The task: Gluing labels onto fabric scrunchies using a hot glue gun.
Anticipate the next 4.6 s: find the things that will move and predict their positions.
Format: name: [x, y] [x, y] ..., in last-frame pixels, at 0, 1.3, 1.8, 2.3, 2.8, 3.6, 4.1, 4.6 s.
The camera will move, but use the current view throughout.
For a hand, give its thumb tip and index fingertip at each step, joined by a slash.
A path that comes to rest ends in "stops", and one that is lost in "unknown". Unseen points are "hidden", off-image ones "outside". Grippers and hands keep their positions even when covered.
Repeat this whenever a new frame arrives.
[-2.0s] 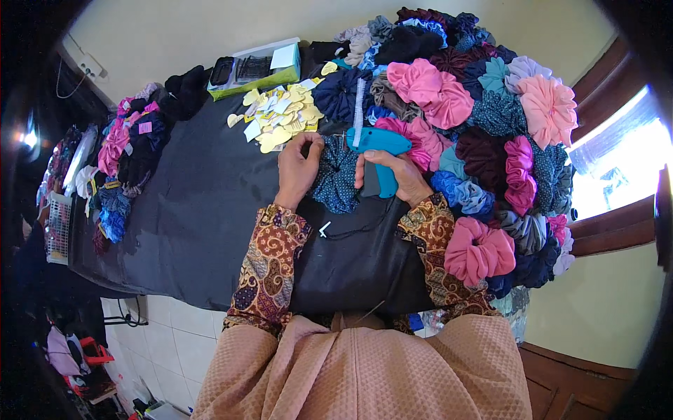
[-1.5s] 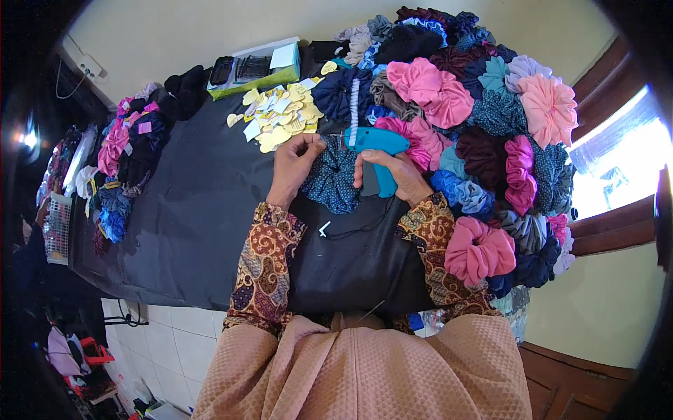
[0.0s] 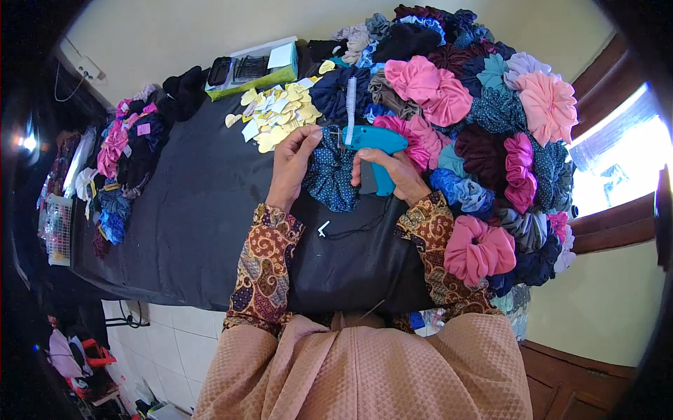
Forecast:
dark teal dotted scrunchie: [331, 173] [335, 176] [339, 178] [340, 178] stops
left hand: [318, 134]/[322, 131] [323, 135]/[322, 131] [326, 139]/[326, 134] [328, 141]/[325, 134] [332, 144]/[330, 138] stops

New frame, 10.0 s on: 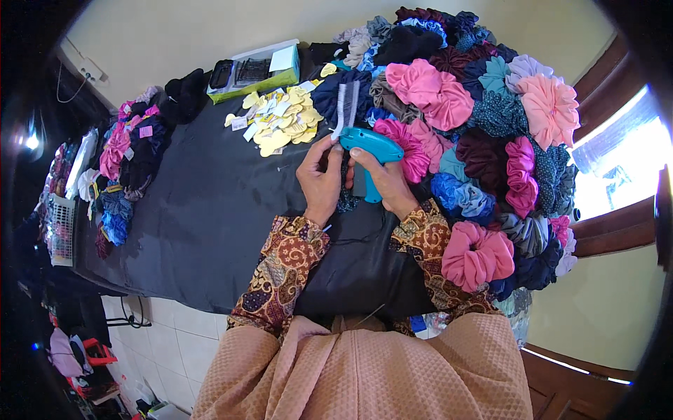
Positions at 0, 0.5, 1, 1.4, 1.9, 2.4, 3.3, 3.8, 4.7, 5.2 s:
teal tagging gun: [374, 148] [373, 149] [391, 140] stops
dark teal dotted scrunchie: [346, 187] [343, 183] [338, 171] [338, 172] [337, 172] [329, 167] [310, 182] [124, 151] stops
paper label with white barcode side: [335, 135] [333, 137] [320, 133] [327, 133] [342, 137] [323, 136] [305, 145] hidden hidden hidden
left hand: [340, 147]/[339, 136] [329, 143]/[330, 136] [308, 139]/[308, 134] [313, 139]/[315, 132] [323, 139]/[325, 131] [305, 134]/[309, 127] [299, 156]/[306, 149] [163, 160]/[169, 151] [353, 126]/[349, 98] [327, 99]/[327, 96]
right hand: [354, 151]/[350, 154] [354, 152]/[348, 154] [377, 134]/[368, 148] stops

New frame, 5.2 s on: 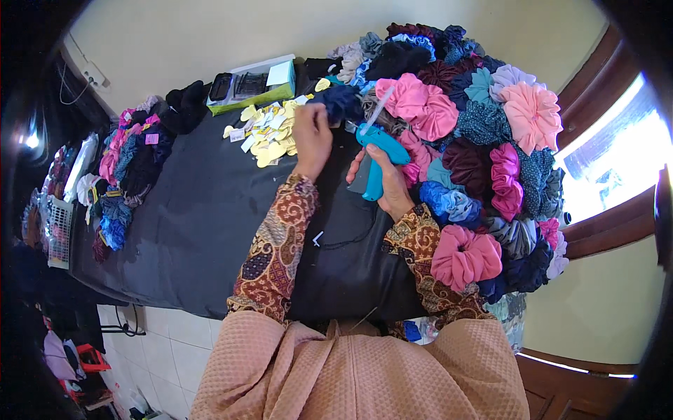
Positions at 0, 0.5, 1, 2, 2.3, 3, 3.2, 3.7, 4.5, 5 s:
navy satin scrunchie: [338, 105] [311, 161] [332, 158] [326, 180] stops
yellow label with black lettering: hidden hidden hidden hidden hidden hidden hidden hidden [295, 150] [289, 124]
left hand: [321, 112]/[321, 109] [279, 145]/[284, 141] [323, 180]/[322, 167] [292, 151]/[284, 142] [290, 146]/[287, 136] [300, 145]/[295, 134] [302, 146]/[295, 134] [299, 146]/[291, 139] [303, 147]/[297, 139] [290, 136]/[286, 132]
right hand: [370, 145]/[359, 156] [374, 143]/[361, 155] [375, 141]/[368, 143] [372, 144]/[364, 152] [370, 146]/[363, 153] [367, 147]/[363, 149] stops

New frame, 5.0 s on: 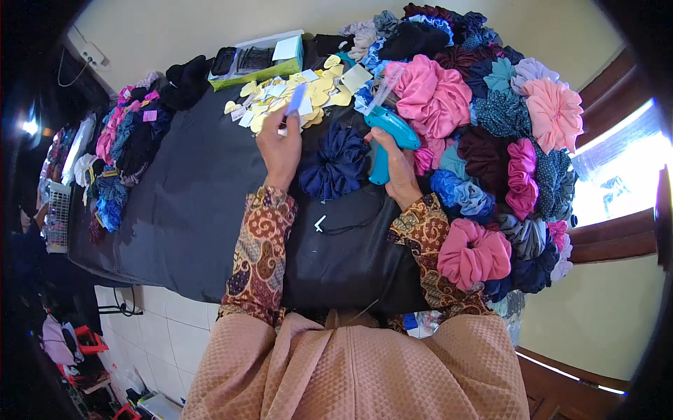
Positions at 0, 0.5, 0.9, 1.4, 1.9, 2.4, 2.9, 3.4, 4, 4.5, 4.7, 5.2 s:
teal tagging gun: [392, 131] [392, 132] [387, 135] [389, 136] [378, 143] [376, 143] [377, 142] [377, 142] [393, 135] [397, 133] [391, 136] [378, 143]
navy satin scrunchie: [333, 163] [333, 163] [333, 163] [333, 163] [333, 163] [333, 163] [333, 163] [333, 163] [332, 176] [326, 171] stops
yellow label with black lettering: [296, 101] [351, 140] [346, 138] [341, 136] [322, 136] [330, 139] [332, 139] [330, 138] [349, 128] [366, 119] [356, 128] [338, 135]
left hand: [296, 114]/[292, 109] [337, 150]/[342, 134] [337, 140]/[332, 124] [332, 137]/[331, 128] [316, 130]/[313, 121] [324, 133]/[322, 125] [326, 132]/[324, 127] [323, 131]/[321, 125] [325, 152]/[328, 134] [314, 137]/[308, 129] [309, 128]/[305, 131] [313, 129]/[309, 136]
right hand: [374, 130]/[372, 127] [367, 139]/[372, 129] [359, 146]/[366, 137] [362, 145]/[366, 139] [356, 150]/[354, 138] [353, 152]/[352, 138] [354, 149]/[352, 139] [354, 148]/[353, 138] [378, 134]/[362, 141] [385, 135]/[367, 145] [377, 140]/[363, 150] [361, 148]/[353, 154]

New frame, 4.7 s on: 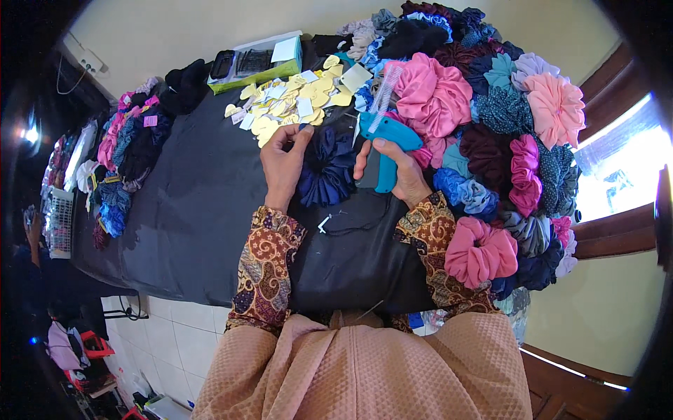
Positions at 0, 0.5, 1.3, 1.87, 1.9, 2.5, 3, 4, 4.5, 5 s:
teal tagging gun: [391, 135] [379, 143] stops
navy satin scrunchie: [325, 167] [325, 171] [332, 171] [340, 175] [340, 175] [329, 163] [328, 163] [324, 167] [331, 166] [333, 167]
yellow label with black lettering: [356, 128] [338, 135] [338, 134] [338, 133] [339, 133] [339, 133] [335, 136] [335, 137] [335, 134] [336, 132]
left hand: [309, 129]/[305, 132] [313, 130]/[310, 137] [321, 130]/[321, 130] [330, 140]/[322, 131] [330, 140]/[323, 131] [309, 127]/[312, 125] [306, 126]/[309, 125] [306, 126]/[310, 127] [316, 130]/[319, 129] [318, 132]/[314, 127]
right hand: [378, 139]/[364, 150] [362, 148]/[354, 154] [354, 149]/[351, 153] [354, 147]/[353, 152] [355, 147]/[353, 152] [356, 147]/[354, 153] [354, 151]/[351, 156] [354, 153]/[348, 157] [353, 150]/[349, 150] [356, 148]/[352, 151]

